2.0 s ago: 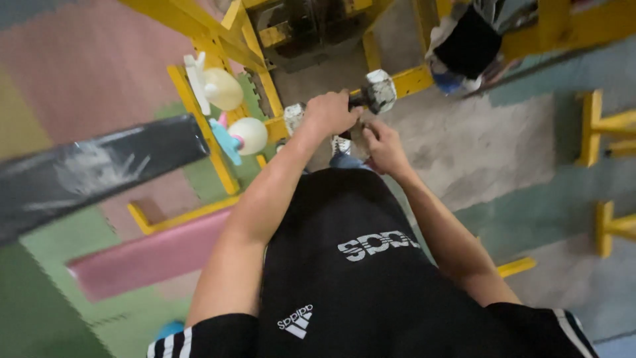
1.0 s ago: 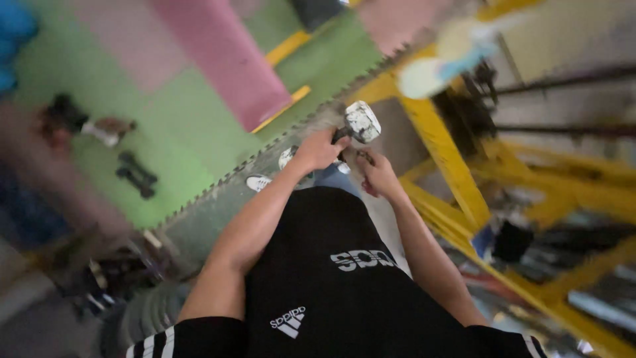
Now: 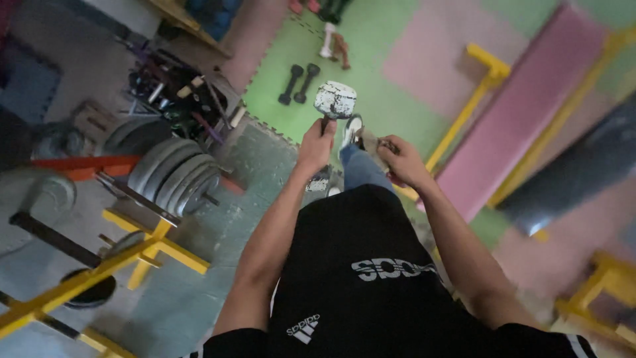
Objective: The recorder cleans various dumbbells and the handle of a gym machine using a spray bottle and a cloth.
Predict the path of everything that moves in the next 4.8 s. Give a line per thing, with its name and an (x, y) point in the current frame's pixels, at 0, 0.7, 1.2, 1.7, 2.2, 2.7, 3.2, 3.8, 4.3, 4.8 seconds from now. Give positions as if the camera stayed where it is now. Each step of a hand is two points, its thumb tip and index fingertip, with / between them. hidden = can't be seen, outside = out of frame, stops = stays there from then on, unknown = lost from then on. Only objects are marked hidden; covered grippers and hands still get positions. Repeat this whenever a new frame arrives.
chipped white dumbbell: (326, 134) outside outside outside outside outside outside outside outside outside
dirty beige and brown cloth: (376, 148) outside outside outside outside outside outside outside outside outside
left hand: (332, 122)/(330, 130) outside outside outside outside outside outside outside outside outside
right hand: (380, 149)/(379, 148) outside outside outside outside outside outside outside outside outside

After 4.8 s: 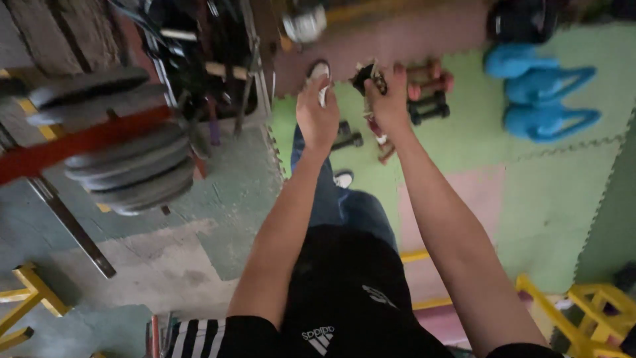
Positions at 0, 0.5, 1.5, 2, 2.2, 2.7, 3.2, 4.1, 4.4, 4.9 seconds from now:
black hex dumbbell: (345, 143) (345, 143) (346, 149) (338, 156) (341, 166) (363, 226) (357, 340) outside outside outside
dirty beige and brown cloth: (370, 84) (393, 166) (358, 169) (355, 179) (356, 188) (373, 252) (348, 341) outside outside outside
left hand: (329, 91)/(324, 76) (342, 166)/(342, 156) (340, 159)/(341, 145) (338, 157)/(336, 151) (346, 169)/(341, 166) (365, 242)/(362, 231) outside/(358, 348) outside outside outside
right hand: (367, 81)/(373, 70) (393, 167)/(396, 159) (359, 170)/(362, 165) (355, 179)/(359, 175) (357, 189)/(361, 184) (369, 257)/(379, 250) (352, 347)/(352, 337) outside outside outside

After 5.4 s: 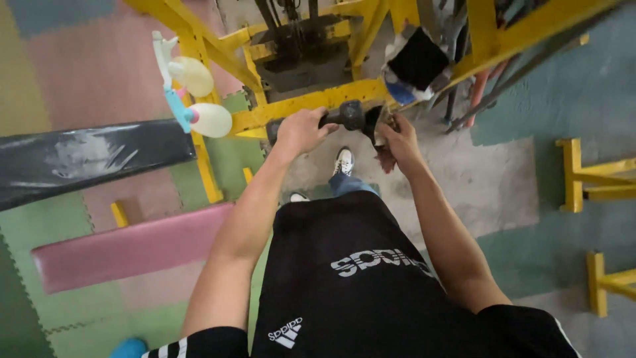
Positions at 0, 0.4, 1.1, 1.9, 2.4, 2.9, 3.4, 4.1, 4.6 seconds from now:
black hex dumbbell: (316, 122) (321, 98) (328, 99) stops
dirty beige and brown cloth: (379, 127) (379, 106) (358, 66) (215, 99) (247, 108) (343, 120) (363, 118) (236, 123) (201, 115)
spray bottle with blue trigger: (203, 118) (203, 118) (203, 118) (202, 119) (217, 119) (288, 110) (272, 107) (227, 118) (198, 117)
left hand: (338, 126)/(325, 118) (340, 101)/(329, 91) (290, 81)/(284, 67) (204, 127)/(162, 90) (216, 111)/(187, 84) (309, 102)/(313, 81) (301, 102)/(303, 77) (234, 112)/(207, 76) (204, 120)/(162, 85)
right hand: (381, 123)/(380, 118) (381, 101)/(382, 96) (369, 59)/(368, 61) (219, 101)/(220, 92) (251, 113)/(253, 105) (345, 125)/(348, 119) (367, 122)/(371, 117) (231, 130)/(221, 98) (206, 125)/(188, 100)

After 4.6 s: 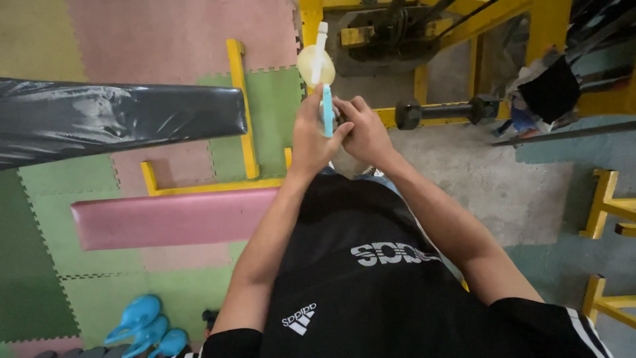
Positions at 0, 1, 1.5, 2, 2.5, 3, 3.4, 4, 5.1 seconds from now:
dirty beige and brown cloth: (341, 117) (400, 99) (419, 99) (419, 105) (414, 106) (433, 98) (427, 104) (512, 81) (478, 90)
left hand: (351, 126)/(320, 83) (403, 136)/(395, 97) (403, 140)/(396, 95) (398, 132)/(398, 98) (392, 137)/(391, 111) (397, 133)/(398, 96) (399, 133)/(399, 95) (453, 120)/(456, 98) (464, 119)/(455, 109)
right hand: (341, 127)/(333, 100) (404, 89)/(410, 100) (429, 95)/(429, 103) (425, 117)/(429, 98) (404, 121)/(412, 103) (441, 96)/(442, 98) (430, 108)/(434, 97) (504, 95)/(506, 84) (472, 94)/(476, 88)

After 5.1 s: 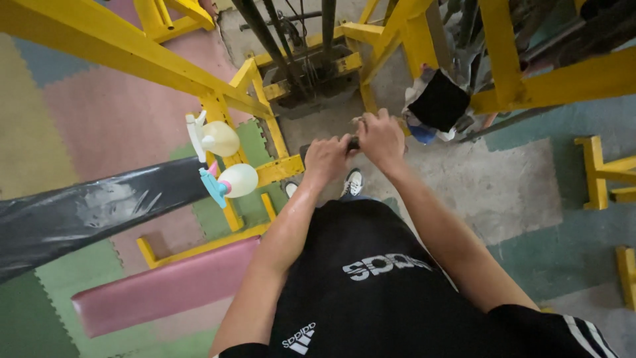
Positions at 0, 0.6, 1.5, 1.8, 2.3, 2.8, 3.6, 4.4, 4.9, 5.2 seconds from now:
black hex dumbbell: (353, 143) (351, 144) (354, 154) (383, 159) (371, 168) (345, 156) (343, 153) (336, 155) (340, 155) (342, 156)
dirty beige and brown cloth: (364, 121) (359, 123) (386, 176) (359, 153) (343, 149) (355, 147) (370, 144) (298, 150) (304, 151) (309, 161)
left hand: (356, 152)/(347, 144) (355, 152)/(346, 142) (361, 157)/(356, 144) (383, 170)/(378, 130) (381, 186)/(365, 152) (337, 194)/(309, 145) (312, 178)/(301, 150) (313, 181)/(302, 160) (312, 179)/(298, 153) (312, 179)/(299, 153)
right hand: (359, 126)/(363, 120) (360, 124)/(364, 121) (390, 163)/(391, 157) (370, 171)/(369, 152) (360, 182)/(353, 161) (358, 166)/(347, 141) (344, 158)/(327, 147) (297, 146)/(306, 143) (309, 151)/(313, 146) (318, 172)/(316, 151)

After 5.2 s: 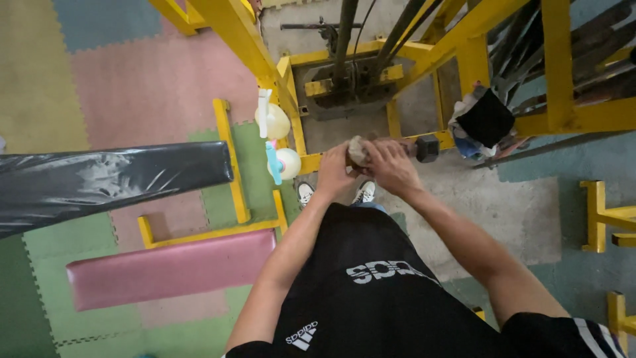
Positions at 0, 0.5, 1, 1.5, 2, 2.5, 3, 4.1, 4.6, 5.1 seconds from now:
black hex dumbbell: (393, 152) (395, 151) (396, 149) (396, 148) (396, 146) (395, 146) (392, 148) (396, 149) (361, 180) (297, 238)
dirty beige and brown cloth: (362, 151) (383, 143) (418, 134) (419, 132) (422, 135) (427, 137) (414, 128) (429, 138) (401, 156) (308, 176)
left hand: (357, 171)/(349, 144) (359, 170)/(356, 138) (387, 162)/(385, 139) (390, 158)/(383, 145) (392, 158)/(381, 147) (390, 156)/(380, 147) (388, 158)/(382, 146) (396, 155)/(384, 147) (370, 186)/(359, 187) (309, 237)/(306, 234)
right hand: (369, 163)/(371, 142) (377, 152)/(381, 146) (411, 138)/(420, 127) (421, 130)/(426, 130) (416, 138)/(425, 129) (427, 138)/(437, 132) (413, 125)/(417, 125) (432, 153)/(439, 132) (399, 155)/(397, 145) (305, 182)/(294, 172)

